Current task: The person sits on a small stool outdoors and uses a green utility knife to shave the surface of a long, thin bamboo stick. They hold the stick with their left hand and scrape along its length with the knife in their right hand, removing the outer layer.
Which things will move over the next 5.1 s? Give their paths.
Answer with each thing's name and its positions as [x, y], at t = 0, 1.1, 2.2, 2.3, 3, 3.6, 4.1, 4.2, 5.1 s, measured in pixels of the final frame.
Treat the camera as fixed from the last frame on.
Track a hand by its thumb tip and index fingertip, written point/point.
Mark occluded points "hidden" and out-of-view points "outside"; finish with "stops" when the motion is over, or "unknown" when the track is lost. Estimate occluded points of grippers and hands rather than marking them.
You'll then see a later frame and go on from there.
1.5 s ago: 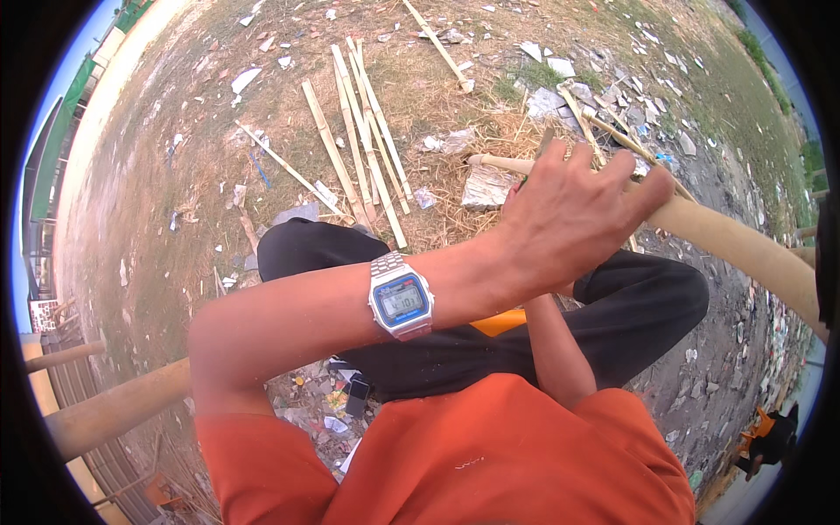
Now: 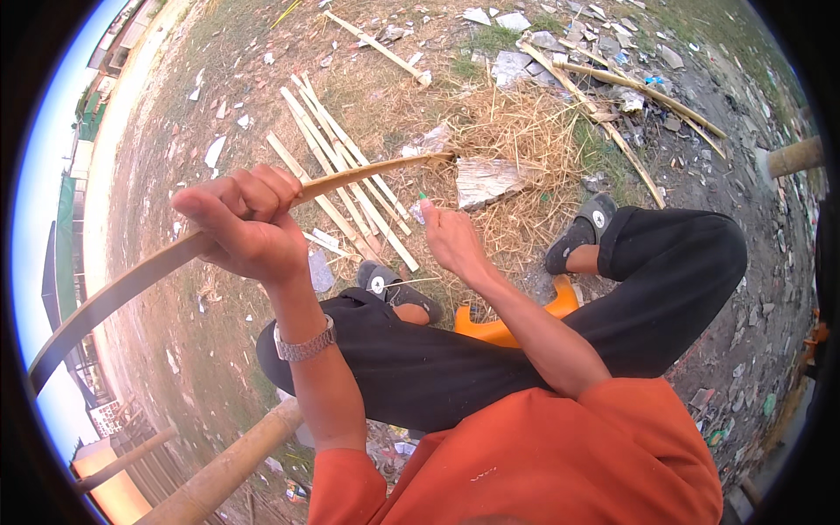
long thin bamboo strip: [310, 189] [313, 192] [308, 189] [315, 188] [295, 188] [319, 196] [321, 188] [332, 188] [321, 181]
green utility knife: [423, 197] [379, 186] [411, 173] [415, 176] [476, 171] [381, 191] [420, 185] [410, 175] [450, 188]
left hand: [171, 202]/[234, 227] [208, 173]/[239, 218] [203, 166]/[237, 215] [209, 167]/[241, 215] [201, 159]/[235, 203] [238, 176]/[248, 213] [238, 171]/[250, 207] [246, 172]/[256, 209] [236, 177]/[248, 204]
right hand: [430, 205]/[439, 233] [394, 196]/[409, 228] [417, 180]/[424, 207] [424, 183]/[430, 209] [467, 171]/[484, 189] [393, 195]/[415, 234] [425, 189]/[433, 224] [420, 186]/[426, 218] [452, 196]/[450, 225]

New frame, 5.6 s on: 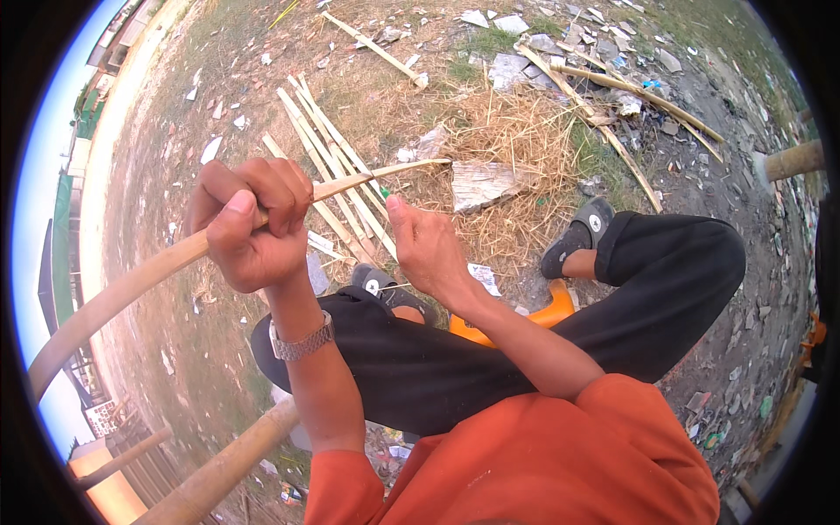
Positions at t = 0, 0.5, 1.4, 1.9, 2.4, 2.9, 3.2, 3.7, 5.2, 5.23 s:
long thin bamboo strip: [322, 190] [311, 190] [307, 187] [304, 185] [301, 189] [314, 189] [322, 185] [318, 182] [318, 204] [313, 205]
green utility knife: [385, 192] [400, 187] [432, 189] [389, 170] [394, 192] [394, 182] [403, 181] [414, 172] [399, 189] [400, 190]
left hand: [232, 193]/[243, 214] [204, 166]/[238, 196] [199, 167]/[240, 196] [183, 159]/[250, 206] [172, 168]/[254, 207] [179, 168]/[255, 212] [180, 163]/[249, 218] [172, 164]/[249, 212] [233, 190]/[248, 219] [230, 191]/[245, 220]
right hand: [399, 200]/[407, 232] [402, 193]/[407, 218] [428, 187]/[433, 216] [404, 183]/[409, 228] [392, 200]/[403, 229] [406, 190]/[410, 221] [418, 187]/[423, 215] [422, 179]/[422, 207] [401, 196]/[411, 236] [405, 196]/[414, 234]

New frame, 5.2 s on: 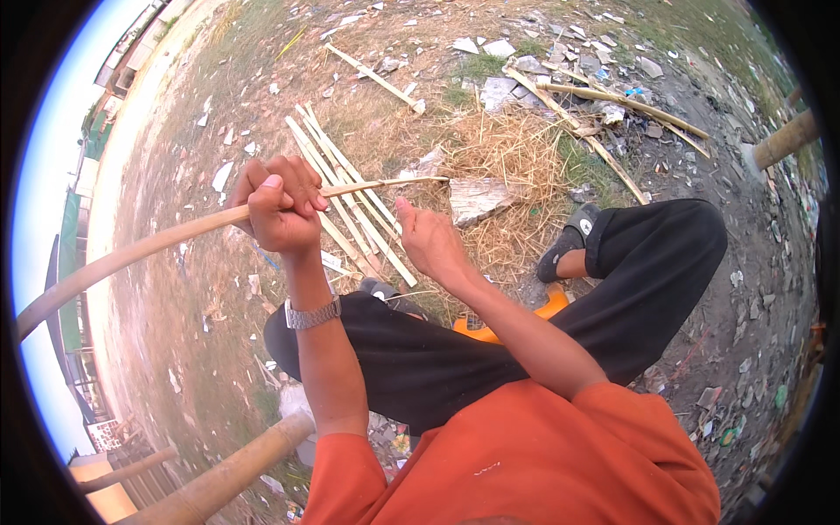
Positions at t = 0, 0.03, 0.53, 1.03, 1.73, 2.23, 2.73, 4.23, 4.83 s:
long thin bamboo strip: [331, 192] [326, 193] [330, 188] [324, 186] [317, 172] [313, 150] [331, 174] [334, 189] [303, 209]
green utility knife: [396, 196] [398, 196] [401, 197] [414, 198] [443, 189] [389, 179] [367, 191] [378, 204] [365, 208]
left hand: [266, 178]/[275, 202] [264, 178]/[273, 203] [262, 176]/[272, 202] [259, 176]/[270, 202] [236, 145]/[270, 176] [231, 160]/[267, 125] [240, 157]/[251, 173] [237, 173]/[260, 189] [257, 185]/[271, 214]
right hand: [398, 200]/[409, 237] [401, 200]/[412, 236] [407, 202]/[413, 236] [418, 206]/[421, 233] [437, 184]/[444, 209] [396, 181]/[406, 225] [375, 194]/[389, 240] [389, 213]/[400, 246] [372, 217]/[392, 250]

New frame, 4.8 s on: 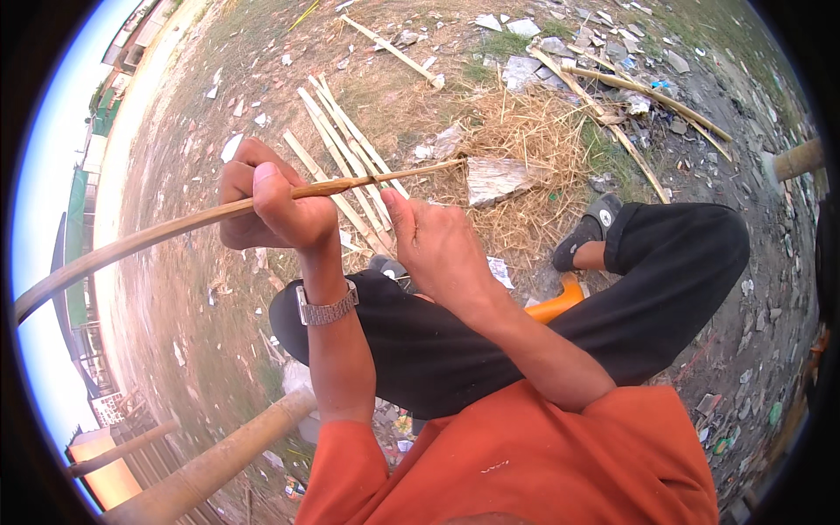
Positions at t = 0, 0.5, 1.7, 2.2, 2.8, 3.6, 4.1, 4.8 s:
long thin bamboo strip: [312, 190] [306, 201] [311, 180] [297, 181] [303, 172] [318, 158] [318, 169] [315, 173]
green utility knife: [382, 188] [377, 200] [395, 184] [412, 188] [424, 181] [401, 178] [400, 178] [498, 207]
left hand: [260, 163]/[276, 195] [261, 181]/[268, 211] [248, 158]/[262, 191] [226, 165]/[247, 193] [229, 148]/[256, 178] [244, 119]/[275, 144] [258, 144]/[267, 176] [263, 161]/[270, 191]
right hand: [390, 198]/[409, 234] [396, 206]/[411, 228] [406, 191]/[414, 226] [419, 204]/[427, 226] [430, 186]/[432, 220] [412, 180]/[415, 217] [413, 185]/[420, 220] [502, 212]/[505, 235]

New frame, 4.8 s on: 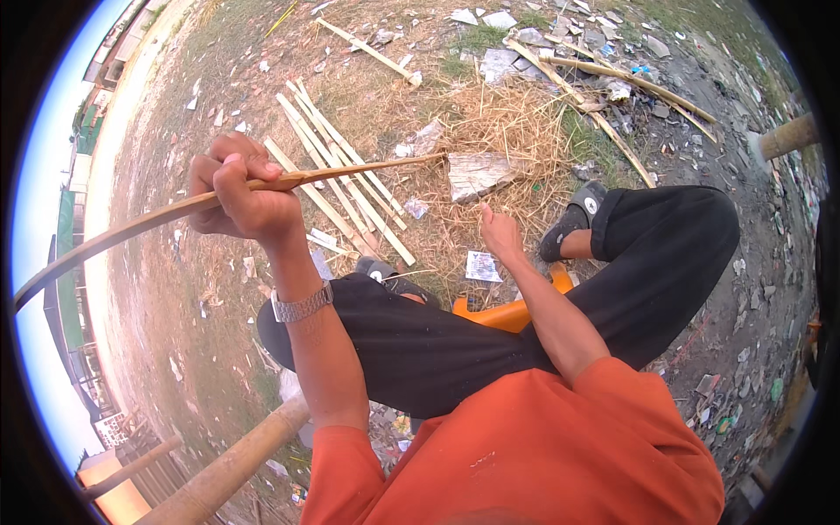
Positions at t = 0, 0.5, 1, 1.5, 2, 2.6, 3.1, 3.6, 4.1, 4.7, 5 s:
long thin bamboo strip: [289, 180] [280, 166] [294, 159] [286, 168] [272, 166] [284, 157] [276, 158] [281, 157] stops
green utility knife: [482, 202] [421, 196] [393, 172] [389, 180] [397, 164] [407, 166] [402, 169] [417, 170] [397, 159] [411, 165] [419, 164]
left hand: [237, 171]/[246, 201] [216, 133]/[235, 158] [211, 118]/[239, 154] [214, 133]/[231, 162] [210, 145]/[224, 175] [213, 122]/[237, 154] [202, 128]/[227, 156] [208, 128]/[231, 153] [209, 129]/[224, 162] [216, 130]/[232, 157] [214, 124]/[222, 162]
right hand: [486, 207]/[491, 229] [421, 192]/[427, 216] [400, 173]/[405, 210] [394, 182]/[404, 215] [402, 169]/[413, 199] [408, 170]/[409, 204] [406, 171]/[411, 199] [422, 171]/[429, 204] [402, 162]/[413, 200] [414, 168]/[420, 200] [425, 166]/[431, 196]

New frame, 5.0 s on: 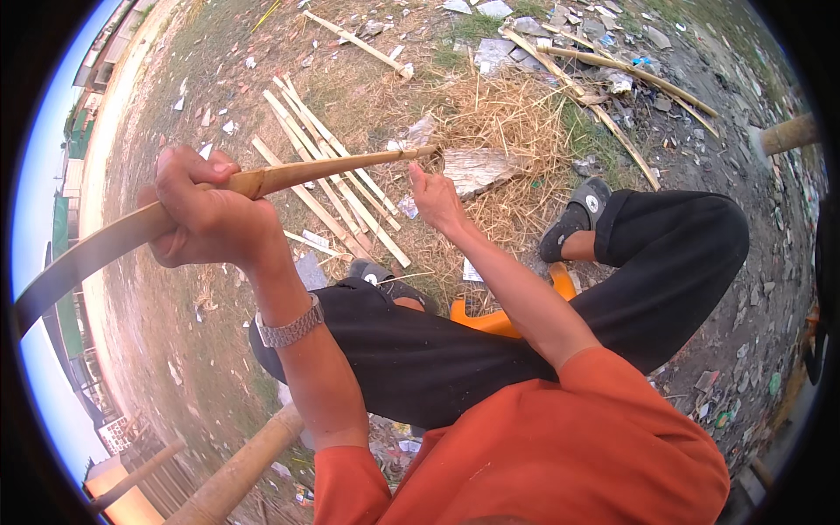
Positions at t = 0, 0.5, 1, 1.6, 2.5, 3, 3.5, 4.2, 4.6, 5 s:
long thin bamboo strip: [256, 182] [242, 188] [251, 199] [252, 191] [242, 195] [246, 185] stops
green utility knife: [412, 161] [460, 123] [380, 171] [404, 172] [379, 160] [423, 172] [412, 170] [412, 164] [461, 175] [406, 181]
left hand: [177, 145]/[188, 190] [176, 159]/[185, 191] [185, 180]/[195, 216] [186, 171]/[198, 211] [178, 169]/[196, 199] [181, 159]/[200, 187] [180, 159]/[196, 186] [187, 159]/[204, 191] [184, 153]/[200, 189] [177, 163]/[192, 192]
right hand: [419, 164]/[426, 195] [454, 125]/[476, 146] [388, 177]/[399, 201] [404, 177]/[413, 207] [385, 167]/[396, 194] [424, 176]/[429, 205] [417, 173]/[423, 199] [413, 178]/[424, 197] [463, 178]/[464, 201] [410, 180]/[416, 213]

